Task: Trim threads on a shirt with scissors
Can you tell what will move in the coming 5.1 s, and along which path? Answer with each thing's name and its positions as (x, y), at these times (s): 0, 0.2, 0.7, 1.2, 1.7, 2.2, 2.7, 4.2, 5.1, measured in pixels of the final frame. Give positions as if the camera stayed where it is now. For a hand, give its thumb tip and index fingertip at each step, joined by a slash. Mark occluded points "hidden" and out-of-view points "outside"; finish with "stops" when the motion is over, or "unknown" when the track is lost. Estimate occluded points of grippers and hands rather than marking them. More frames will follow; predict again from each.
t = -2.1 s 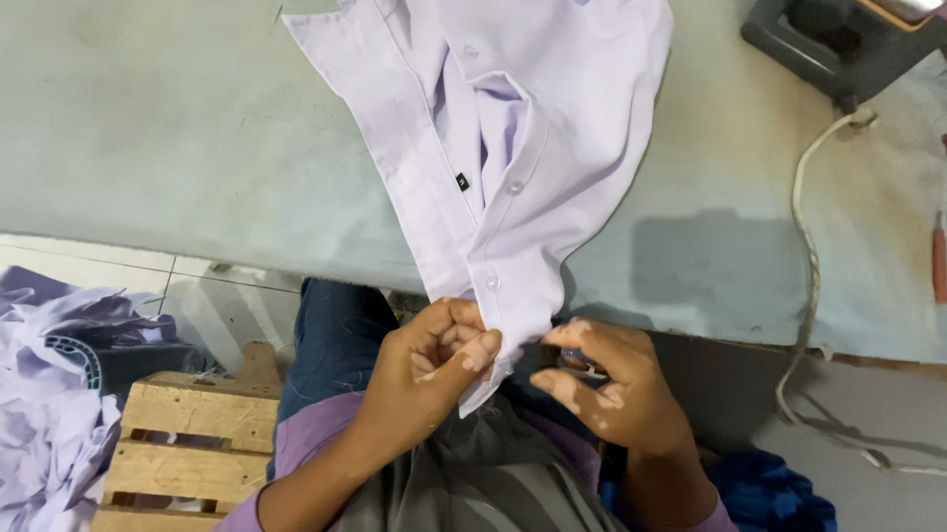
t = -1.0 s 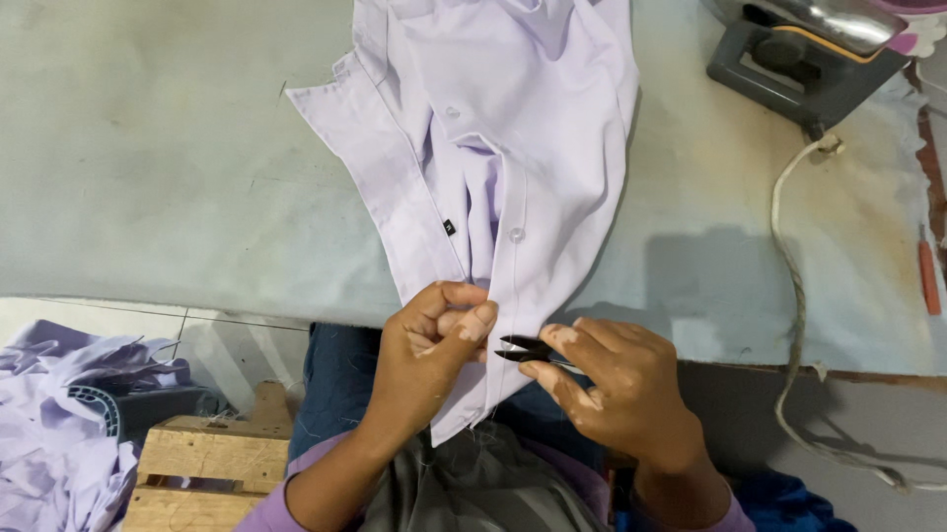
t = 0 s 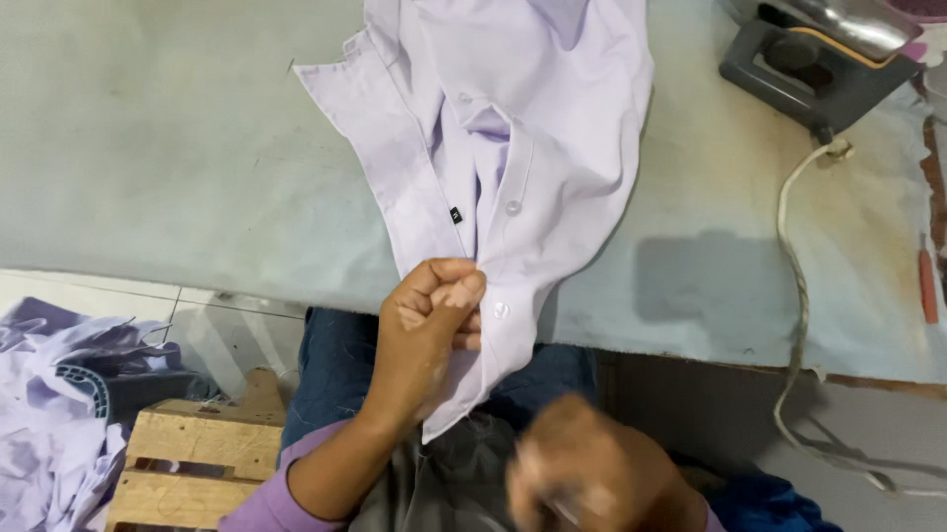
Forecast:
lavender button-up shirt: (503, 140) (498, 138) (500, 138) (505, 102) (512, 82) (521, 86) (507, 104) (514, 104) (508, 132)
black thread snips: (562, 505) (582, 418) (591, 468) (591, 336) (721, 403) (681, 335) (595, 303) (561, 334) (650, 452)
left hand: (475, 282)/(477, 277) (471, 278)/(471, 273) (467, 267)/(465, 268) (529, 370)/(535, 303) (504, 327)/(516, 314) (529, 370)/(533, 350) (516, 296)/(515, 277) (509, 356)/(508, 328) (469, 398)/(454, 417)
right hand: (527, 488)/(521, 487) (533, 410)/(524, 413) (541, 466)/(522, 461) (544, 315)/(544, 317) (662, 405)/(664, 426) (607, 320)/(599, 339) (584, 312)/(567, 273) (552, 342)/(540, 303) (598, 456)/(603, 470)

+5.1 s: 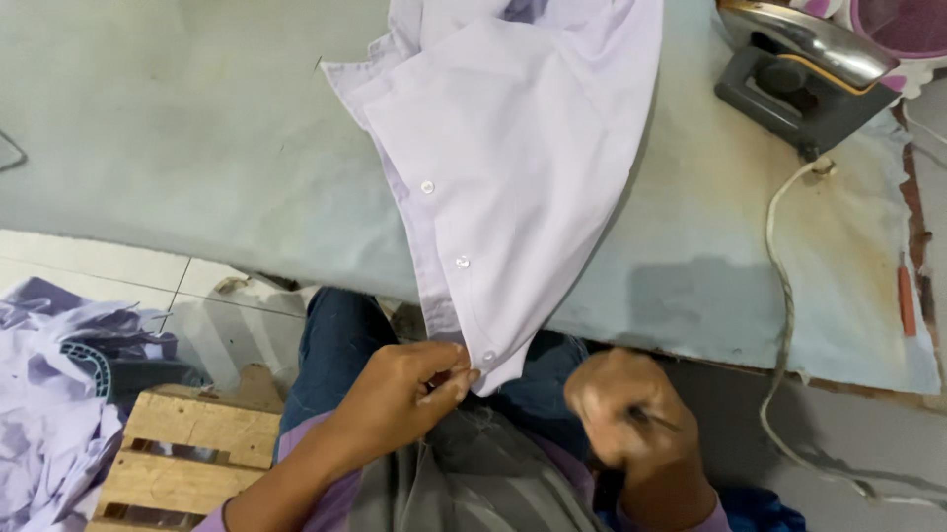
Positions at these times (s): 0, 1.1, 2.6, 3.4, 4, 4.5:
lavender button-up shirt: (518, 126) (479, 96) (506, 110) (491, 116) (491, 114) (501, 109)
black thread snips: (639, 417) (521, 294) (555, 350) (577, 370) (529, 307) (541, 285)
left hand: (470, 374)/(455, 391) (468, 299)/(477, 288) (496, 316)/(491, 303) (491, 333)/(484, 299) (485, 332)/(483, 298) (447, 263)/(453, 254)
right hand: (591, 416)/(595, 437) (508, 301)/(518, 280) (528, 357)/(536, 370) (548, 404)/(537, 374) (521, 322)/(523, 291) (524, 303)/(526, 276)

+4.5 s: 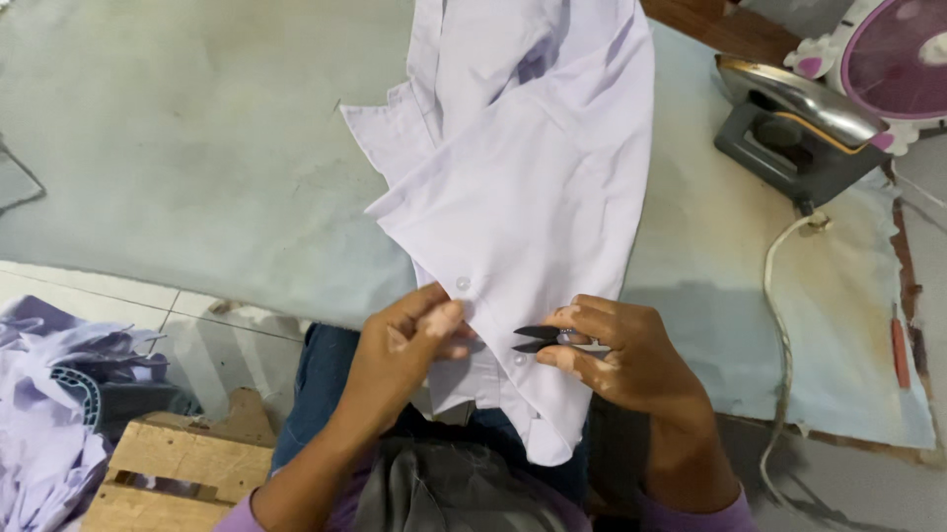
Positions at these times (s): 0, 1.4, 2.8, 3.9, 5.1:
lavender button-up shirt: (518, 166) (507, 176) (527, 186) (606, 69) (521, 186)
black thread snips: (552, 338) (533, 357) (546, 378) (801, 191) (544, 10)
left hand: (459, 313)/(463, 301) (475, 345)/(461, 368) (518, 411)/(498, 422) outside (449, 350)/(431, 348)
right hand: (534, 356)/(537, 329) (520, 377)/(529, 372) (519, 386)/(517, 356) (748, 189)/(735, 189) (536, 25)/(506, 31)

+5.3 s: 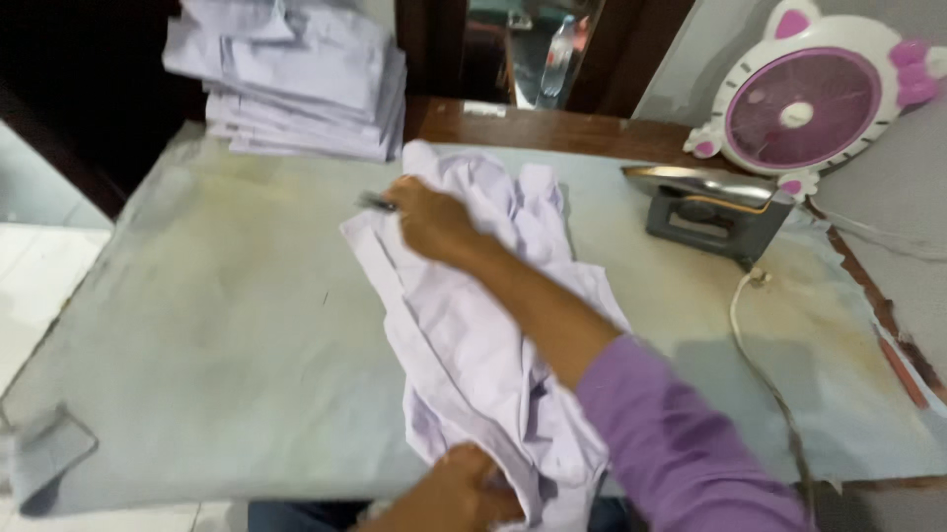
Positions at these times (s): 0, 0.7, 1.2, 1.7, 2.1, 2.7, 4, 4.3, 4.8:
lavender button-up shirt: (488, 318) (515, 318) (408, 39) (476, 271) (486, 287) (448, 307) (465, 303) (466, 303) (473, 299)
black thread snips: (382, 202) (596, 304) (676, 307) (769, 311) (671, 343) (394, 447) (439, 461) (419, 462) (412, 460)
left hand: (524, 524)/(529, 518) (471, 388)/(471, 389) (256, 100)/(257, 98) (298, 470)/(292, 420) (382, 397)/(342, 427) (357, 436)/(378, 411) (373, 445)/(394, 439) (374, 445)/(394, 446) (387, 481)/(400, 475)
right hand: (412, 215)/(383, 198) (569, 312)/(567, 311) (644, 20)/(622, 47) (720, 319)/(709, 299) (652, 345)/(680, 321) (379, 443)/(372, 434) (439, 464)/(421, 441) (428, 462)/(407, 447) (416, 459)/(397, 443)

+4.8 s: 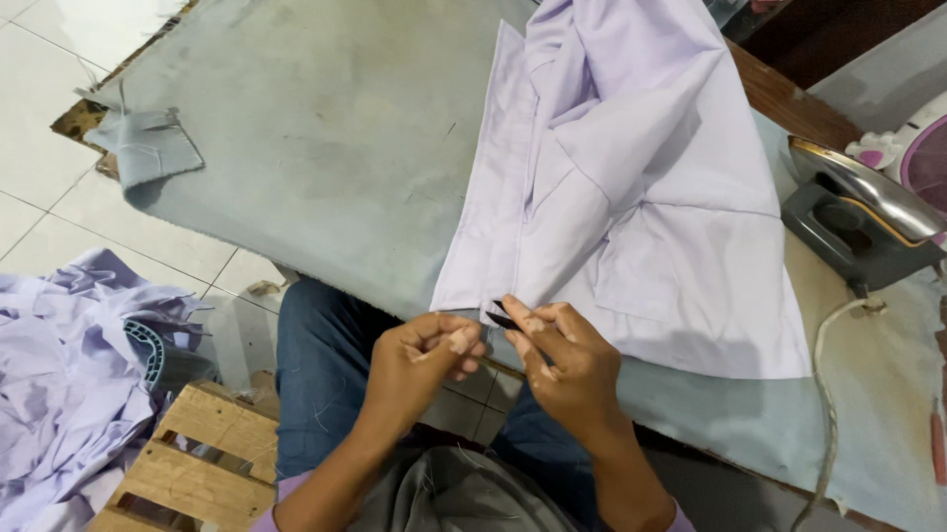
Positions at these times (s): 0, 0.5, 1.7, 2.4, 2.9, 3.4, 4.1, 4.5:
lavender button-up shirt: (629, 192) (629, 192) (629, 192) (686, 208) (695, 216) (670, 229) (655, 222) (653, 221)
black thread snips: (512, 322) (507, 322) (563, 325) (586, 316) (597, 338) (613, 462) (567, 372) (574, 385)
left hand: (473, 331)/(481, 332) (476, 334)/(485, 337) (501, 453)/(451, 457) (520, 336)/(525, 338) (542, 324)/(527, 317) (524, 341)/(528, 335) (526, 345)/(534, 356) (524, 346)/(536, 360)
right hand: (512, 324)/(506, 300) (507, 324)/(499, 299) (532, 334)/(535, 296) (554, 321)/(551, 318) (573, 343)/(564, 344) (591, 481)/(572, 442) (562, 375)/(567, 364) (549, 386)/(569, 363)

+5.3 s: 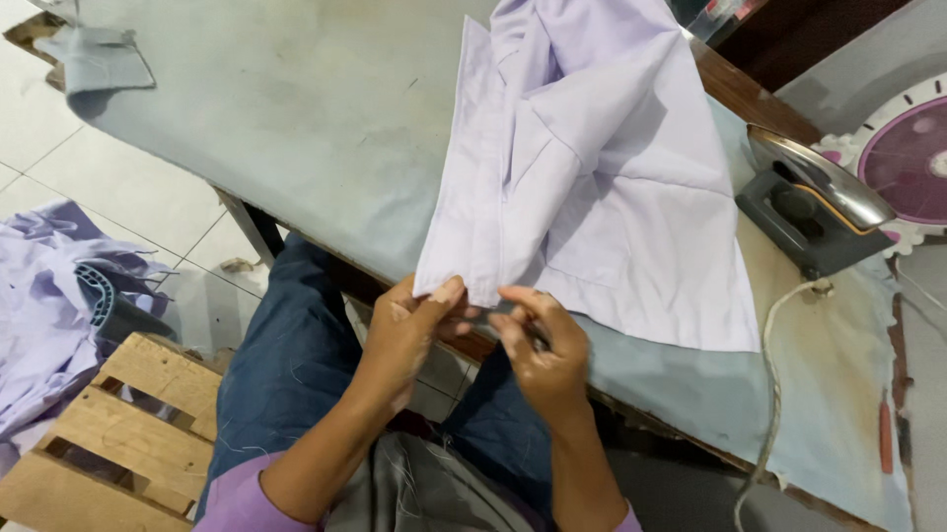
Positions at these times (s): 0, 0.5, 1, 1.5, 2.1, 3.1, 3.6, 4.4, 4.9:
lavender button-up shirt: (595, 174) (595, 177) (578, 175) (573, 183) stops
black thread snips: (521, 324) (503, 330) (510, 337) (505, 338) (512, 339) (527, 318) (531, 397) (565, 375) (560, 385)
left hand: (459, 280)/(463, 280) (456, 289)/(464, 294) (453, 280)/(457, 273) (449, 285)/(452, 307) (446, 285)/(449, 309) (441, 286)/(458, 294) (467, 294)/(465, 323) (449, 392)/(414, 393) (488, 356)/(495, 372)
right hand: (497, 314)/(498, 301) (489, 339)/(488, 341) (502, 350)/(493, 341) (497, 348)/(487, 362) (506, 347)/(491, 352) (504, 315)/(502, 315) (501, 403)/(501, 385) (539, 368)/(537, 370) (539, 379)/(532, 378)

